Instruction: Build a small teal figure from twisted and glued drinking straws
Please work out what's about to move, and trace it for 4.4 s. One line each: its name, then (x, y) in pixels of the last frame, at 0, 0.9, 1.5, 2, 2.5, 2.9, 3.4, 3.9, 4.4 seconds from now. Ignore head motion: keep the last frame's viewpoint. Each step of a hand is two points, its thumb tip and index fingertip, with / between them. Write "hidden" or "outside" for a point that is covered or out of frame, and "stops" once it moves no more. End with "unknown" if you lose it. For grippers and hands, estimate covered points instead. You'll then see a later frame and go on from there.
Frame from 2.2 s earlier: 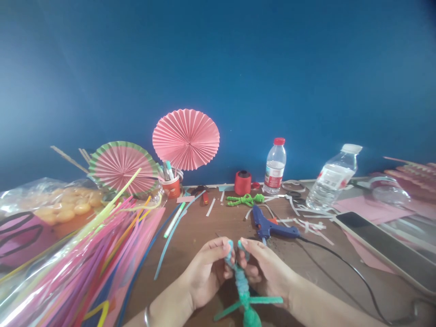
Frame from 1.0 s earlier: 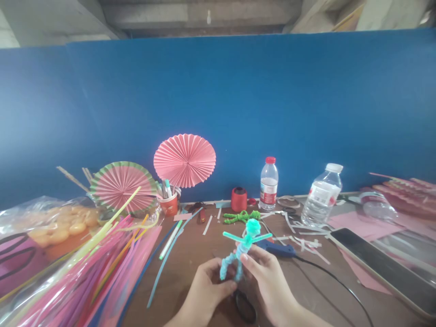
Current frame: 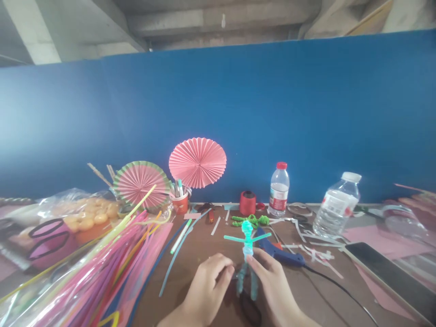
teal twisted stick figure: (248, 254) (240, 290) outside (229, 316) (222, 312) (226, 311) (239, 313) (239, 310) (237, 303)
long light blue fuzzy strip: (174, 254) (181, 236) (291, 292) (335, 302) (326, 322) (326, 321) (328, 326) (328, 320) outside
left hand: (232, 266)/(239, 272) (159, 273)/(161, 280) (212, 307)/(217, 319) (226, 312)/(223, 279) (220, 307)/(223, 278) (225, 301)/(224, 259) (229, 293)/(223, 279) (231, 299)/(230, 275) (232, 296)/(233, 278)

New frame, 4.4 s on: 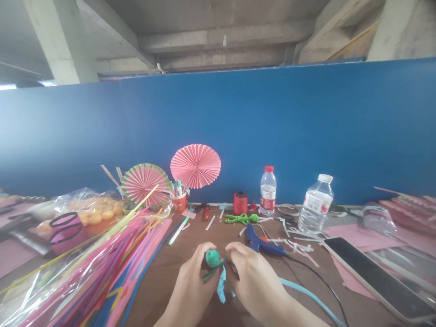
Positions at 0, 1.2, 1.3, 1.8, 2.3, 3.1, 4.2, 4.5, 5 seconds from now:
teal twisted stick figure: (220, 273) (215, 273) (216, 275) (218, 280) (218, 276) (217, 278) (213, 273) (211, 272) (210, 275)
long light blue fuzzy strip: (290, 283) (221, 262) (220, 266) (230, 262) (225, 268) (226, 265) (221, 263) (220, 263) (294, 303)
left hand: (217, 269)/(218, 255) (209, 253)/(206, 242) (212, 255)/(210, 246) (218, 272)/(217, 256) (218, 269)/(217, 253) (217, 275)/(219, 255) (219, 268)/(219, 269) (217, 262)/(219, 264) (216, 260)/(216, 258)
right hand: (233, 261)/(226, 263) (225, 263)/(228, 271) (226, 266)/(231, 273) (234, 259)/(232, 264) (228, 269)/(226, 272) (229, 273)/(227, 276) (223, 269)/(224, 271) (224, 269)/(222, 269) (227, 266)/(224, 257)

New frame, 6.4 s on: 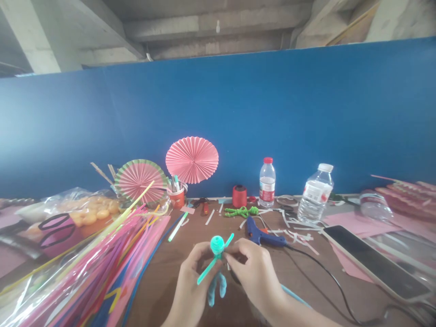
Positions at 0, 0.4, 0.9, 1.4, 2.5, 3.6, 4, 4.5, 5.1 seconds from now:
teal twisted stick figure: (218, 265) (218, 265) (218, 265) (218, 265) (214, 265) (218, 274) (214, 269) (212, 272) (213, 268)
long light blue fuzzy strip: (287, 290) (286, 291) (283, 271) (286, 279) (283, 286) (229, 251) (273, 261) (292, 277) (225, 256)
left hand: (222, 262)/(220, 246) (221, 260)/(219, 247) (220, 260)/(219, 248) (222, 257)/(221, 251) (214, 254)/(213, 248) (224, 262)/(225, 256) (218, 255)/(216, 256) (212, 260)/(213, 248) (221, 261)/(217, 258)
right hand: (230, 255)/(227, 263) (230, 255)/(224, 259) (231, 259)/(223, 263) (232, 257)/(225, 262) (226, 260)/(216, 257) (230, 244)/(230, 250) (224, 263)/(215, 265) (224, 262)/(227, 267) (228, 248)/(230, 255)

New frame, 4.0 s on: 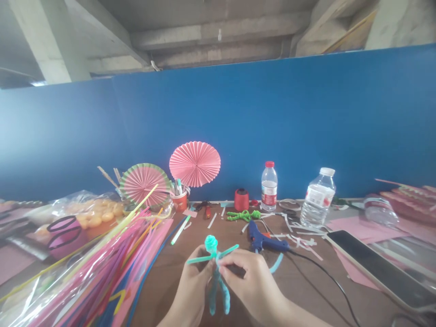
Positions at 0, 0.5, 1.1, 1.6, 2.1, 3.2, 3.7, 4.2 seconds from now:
teal twisted stick figure: (217, 272) (215, 275) (215, 271) (207, 264) (215, 276) (210, 270) (208, 268) (204, 264)
long light blue fuzzy strip: (275, 265) (295, 282) (227, 259) (217, 262) (272, 258) (268, 260) (228, 248) (218, 261)
left hand: (220, 258)/(219, 259) (214, 263)/(215, 251) (223, 264)/(220, 261) (205, 251)/(204, 243) (216, 270)/(215, 266) (207, 258)/(207, 248) (214, 255)/(212, 252) (201, 253)/(200, 242)
right hand: (226, 266)/(218, 268) (226, 266)/(230, 270) (230, 251)/(232, 258) (225, 271)/(223, 279) (228, 266)/(227, 274) (224, 267)/(226, 276) (235, 247)/(234, 255) (227, 269)/(227, 274)

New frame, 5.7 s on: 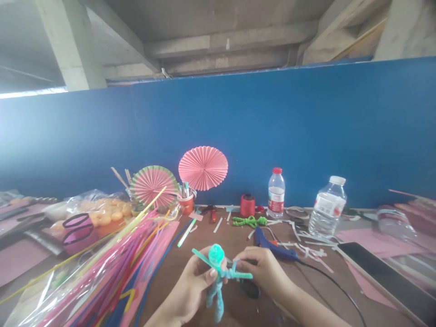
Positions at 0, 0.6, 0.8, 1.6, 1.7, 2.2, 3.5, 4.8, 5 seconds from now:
teal twisted stick figure: (217, 280) (217, 268) (217, 266) (212, 263) (214, 264) (224, 278) (226, 275) stops
long light blue fuzzy strip: (233, 267) (237, 258) (234, 264) (241, 265) (249, 258) (283, 265) (287, 276) (295, 293) (299, 297)
left hand: (219, 269)/(221, 262) (223, 258)/(223, 260) (222, 256)/(223, 256) (218, 253)/(218, 250) (220, 255)/(219, 253) (228, 262)/(230, 261) (230, 266)/(229, 268) (229, 267)/(230, 260) (230, 268)/(232, 261)
right hand: (238, 261)/(235, 267) (246, 263)/(241, 268) (243, 271)/(236, 272) (243, 270)/(240, 263) (247, 266)/(245, 251) (241, 267)/(233, 271) (239, 270)/(236, 275) (238, 273)/(238, 278) (240, 276)/(237, 280)

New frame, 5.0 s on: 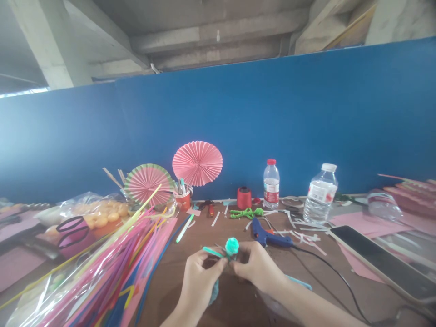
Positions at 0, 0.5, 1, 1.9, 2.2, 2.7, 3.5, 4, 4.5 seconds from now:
teal twisted stick figure: (225, 264) (224, 264) (221, 272) (223, 277) (224, 276) (223, 275) (223, 277) (222, 273) (222, 271)
long light blue fuzzy strip: (293, 280) (283, 269) (274, 260) (278, 258) (277, 258) (270, 250) stops
left hand: (226, 258)/(228, 252) (224, 259)/(227, 254) (224, 254)/(223, 256) (225, 258)/(218, 265) (225, 256)/(219, 262) (226, 255)/(218, 263) (228, 259)/(222, 266) (221, 268)/(220, 268) (221, 266)/(219, 266)
right hand: (237, 265)/(234, 269) (235, 265)/(231, 270) (233, 255)/(234, 262) (234, 264)/(228, 262) (235, 262)/(228, 262) (234, 263)/(229, 267) (235, 259)/(232, 270) (235, 264)/(235, 273) (233, 264)/(229, 267)

